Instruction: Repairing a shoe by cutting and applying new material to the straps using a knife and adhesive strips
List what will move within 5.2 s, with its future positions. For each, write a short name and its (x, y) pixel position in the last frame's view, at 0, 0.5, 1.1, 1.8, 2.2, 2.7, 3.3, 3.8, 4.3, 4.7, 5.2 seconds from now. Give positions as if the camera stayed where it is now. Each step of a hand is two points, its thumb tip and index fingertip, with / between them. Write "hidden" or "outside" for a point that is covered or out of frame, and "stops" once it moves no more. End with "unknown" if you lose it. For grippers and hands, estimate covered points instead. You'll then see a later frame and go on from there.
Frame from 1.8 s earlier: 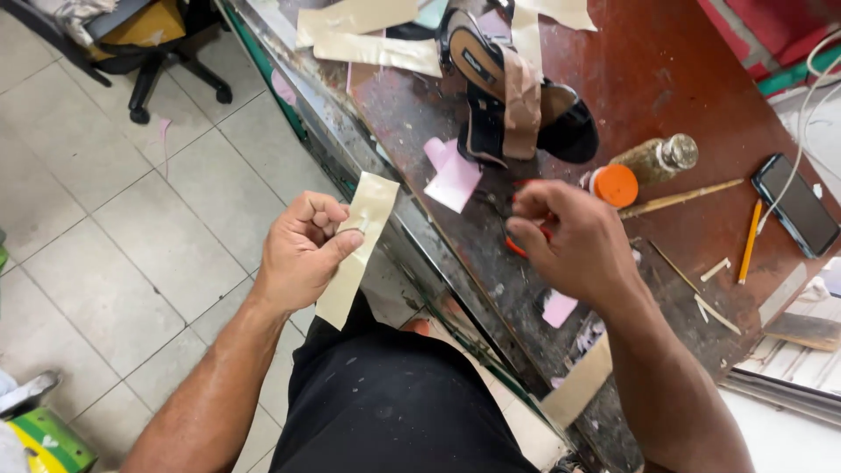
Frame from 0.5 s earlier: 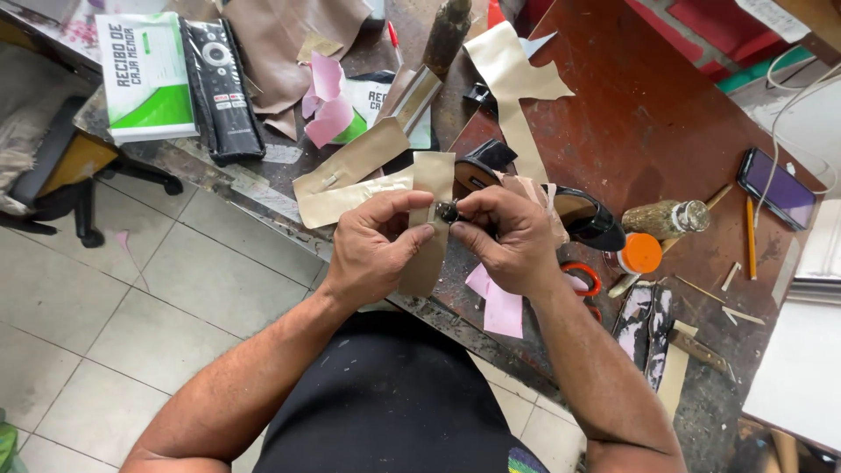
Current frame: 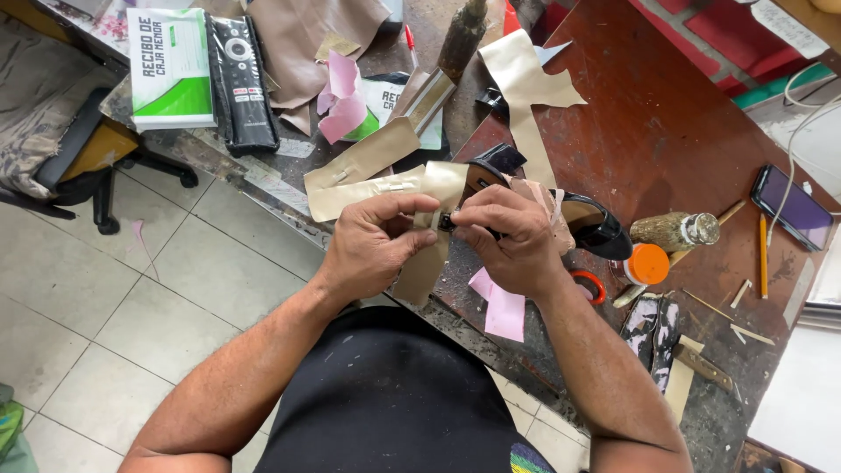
beige leather strip with slits: (434, 231) (437, 219) (443, 225) (438, 229) (439, 230) (433, 240) (448, 228) (443, 237) (444, 254) (441, 262) (442, 255)
left hand: (441, 233)/(436, 202) (438, 229)/(435, 205) (451, 236)/(453, 208) (446, 244)/(444, 216) (445, 244)/(443, 211) (443, 246)/(455, 211) (449, 228)/(445, 197) (444, 241)/(455, 209) (442, 247)/(461, 210) (440, 244)/(459, 209) (449, 236)/(435, 216)
right hand: (453, 225)/(452, 220) (452, 231)/(469, 209) (452, 238)/(469, 218) (450, 243)/(458, 225) (450, 242)/(455, 225) (448, 235)/(461, 209) (464, 237)/(487, 212) (466, 229)/(481, 207) (465, 233)/(485, 210) (456, 230)/(476, 207) (458, 226)/(491, 217)

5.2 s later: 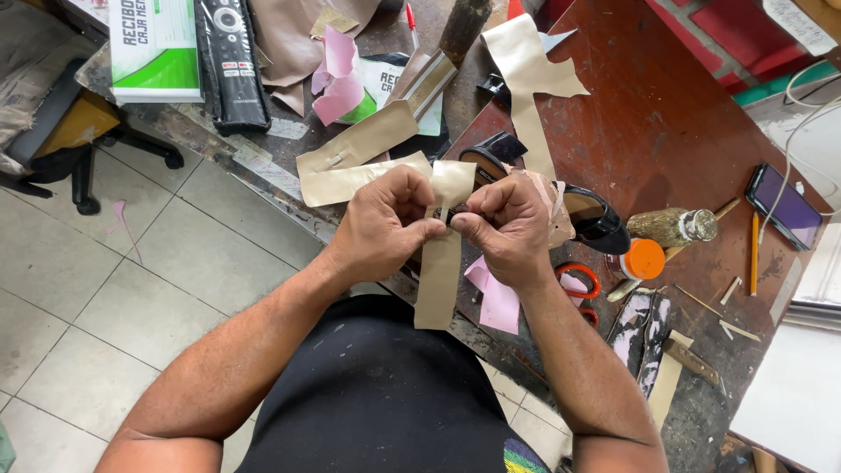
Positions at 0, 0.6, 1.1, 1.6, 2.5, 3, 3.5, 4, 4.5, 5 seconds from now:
beige leather strip with slits: (440, 244) (434, 236) (448, 242) (455, 249) (451, 247) (463, 246) (462, 234) (459, 239) (461, 239) (455, 248)
black shoe strap with buckle: (451, 215) (449, 208) (458, 213) (490, 228) (469, 241) (467, 239) (470, 234) (470, 240) stops
left hand: (449, 225)/(434, 205) (440, 215)/(436, 197) (438, 215)/(432, 199) (451, 236)/(443, 205) (451, 236)/(444, 215) (449, 242)/(462, 225) (454, 233)/(455, 230) (450, 231)/(451, 237) (450, 235)/(448, 245) (445, 237)/(440, 245)
right hand: (457, 215)/(491, 207) (447, 233)/(488, 213) (468, 244)/(502, 226) (454, 227)/(457, 193) (477, 212)/(488, 199) (479, 230)/(497, 213) (485, 227)/(507, 229) (480, 212)/(502, 204) (468, 217)/(495, 186) (468, 220)/(486, 193)

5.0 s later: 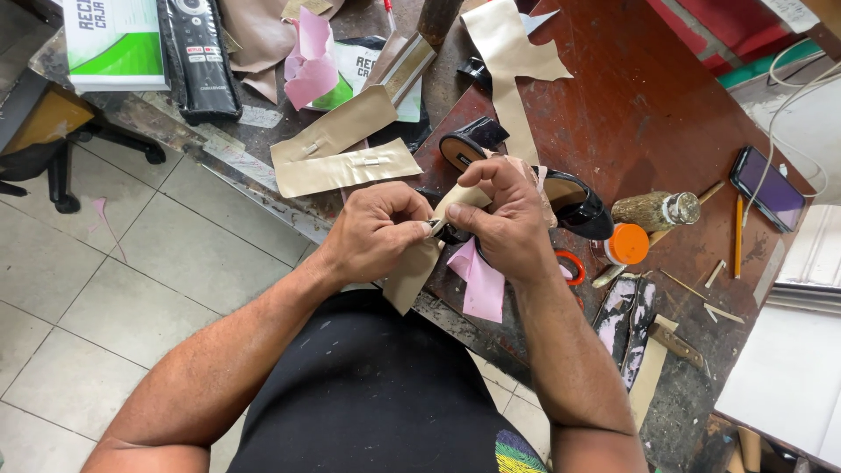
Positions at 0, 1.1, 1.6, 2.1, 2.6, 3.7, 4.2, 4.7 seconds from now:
left hand: (424, 225)/(419, 234) (431, 221)/(431, 218) (428, 221)/(429, 218) (431, 222)/(432, 220) (431, 223)/(431, 217) stops
right hand: (448, 207)/(466, 179) (448, 216)/(451, 211) (443, 228)/(439, 224) (433, 227)/(442, 231) (431, 235)/(448, 224) (451, 225)/(447, 233) (443, 224)/(449, 217) (440, 228)/(448, 217)

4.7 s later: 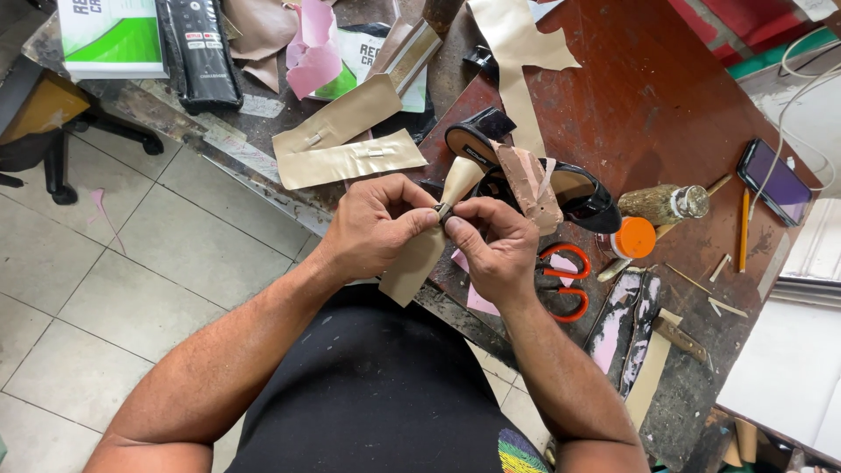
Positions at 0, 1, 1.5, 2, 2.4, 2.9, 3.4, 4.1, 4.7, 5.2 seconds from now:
beige leather strip with slits: (430, 236) (438, 239) (440, 240) (440, 238) (440, 237) (446, 220) (448, 215) (431, 246) stops
left hand: (436, 212)/(438, 206) (441, 229)/(448, 212) (443, 228)/(449, 215) (444, 224)/(448, 214) (451, 227)/(448, 213) (448, 219)/(443, 213) (442, 222)/(444, 216) (437, 238)/(431, 233) (443, 238)/(437, 226) (447, 235)/(444, 226)
right hand: (446, 221)/(455, 210) (451, 230)/(463, 219) (452, 226)/(463, 220) (448, 223)/(457, 220) (450, 226)/(458, 218) (451, 225)/(464, 215) (450, 227)/(467, 212) (443, 236)/(456, 232) stops

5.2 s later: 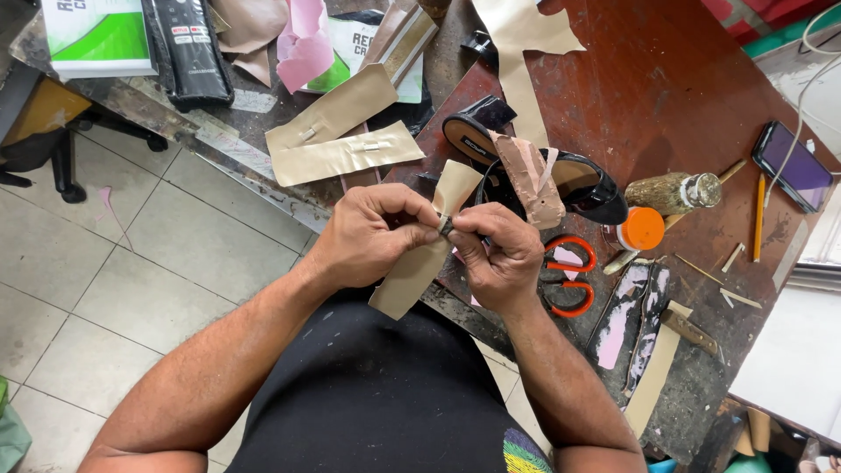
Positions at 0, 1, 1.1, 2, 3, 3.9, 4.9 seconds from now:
beige leather strip with slits: (428, 244) (431, 237) (431, 237) (435, 243) (449, 230) (446, 233) (446, 225)
left hand: (443, 232)/(440, 223) (445, 238)/(438, 212) (448, 236)/(438, 210) (436, 217)/(434, 201) (439, 231)/(449, 224) (430, 231)/(428, 229) (425, 229)/(417, 231)
right hand: (449, 231)/(455, 223) (454, 227)/(479, 222) (457, 222)/(482, 224) (455, 236)/(478, 231) (469, 224)/(497, 199) (455, 217)/(485, 187) (452, 211)/(482, 190)

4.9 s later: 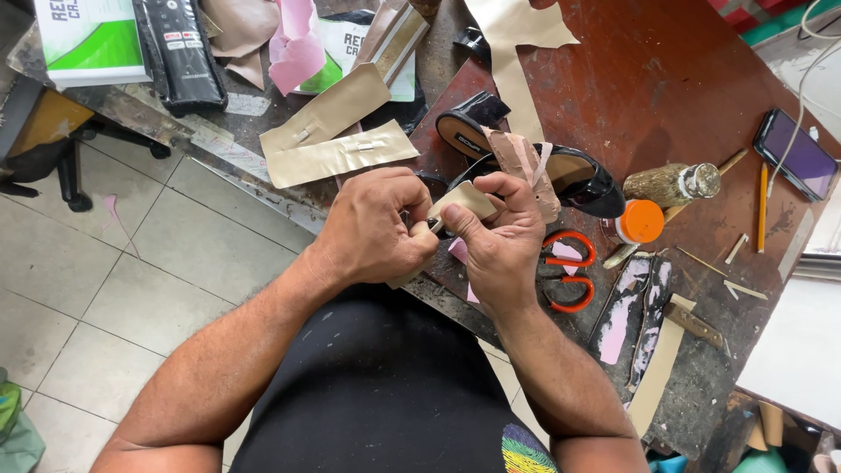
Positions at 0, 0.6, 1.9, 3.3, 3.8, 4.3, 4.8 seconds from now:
beige leather strip with slits: (442, 221) (425, 227) (434, 229) (436, 218) (431, 222) (442, 202) (440, 197)
black shoe strap with buckle: (436, 226) (434, 208) (439, 222) (437, 221) (441, 219) (447, 207) (441, 208)
left hand: (420, 224)/(412, 227) (424, 208)/(431, 192) (445, 231)/(442, 210) (432, 230)/(423, 180) (438, 230)/(433, 171) (436, 225)/(416, 176) (436, 219)/(431, 191)
right hand: (448, 207)/(477, 185) (442, 216)/(454, 195) (439, 225)/(452, 217) (455, 197)/(486, 156) (444, 203)/(467, 161) (459, 180)/(484, 156) (443, 205)/(462, 170)

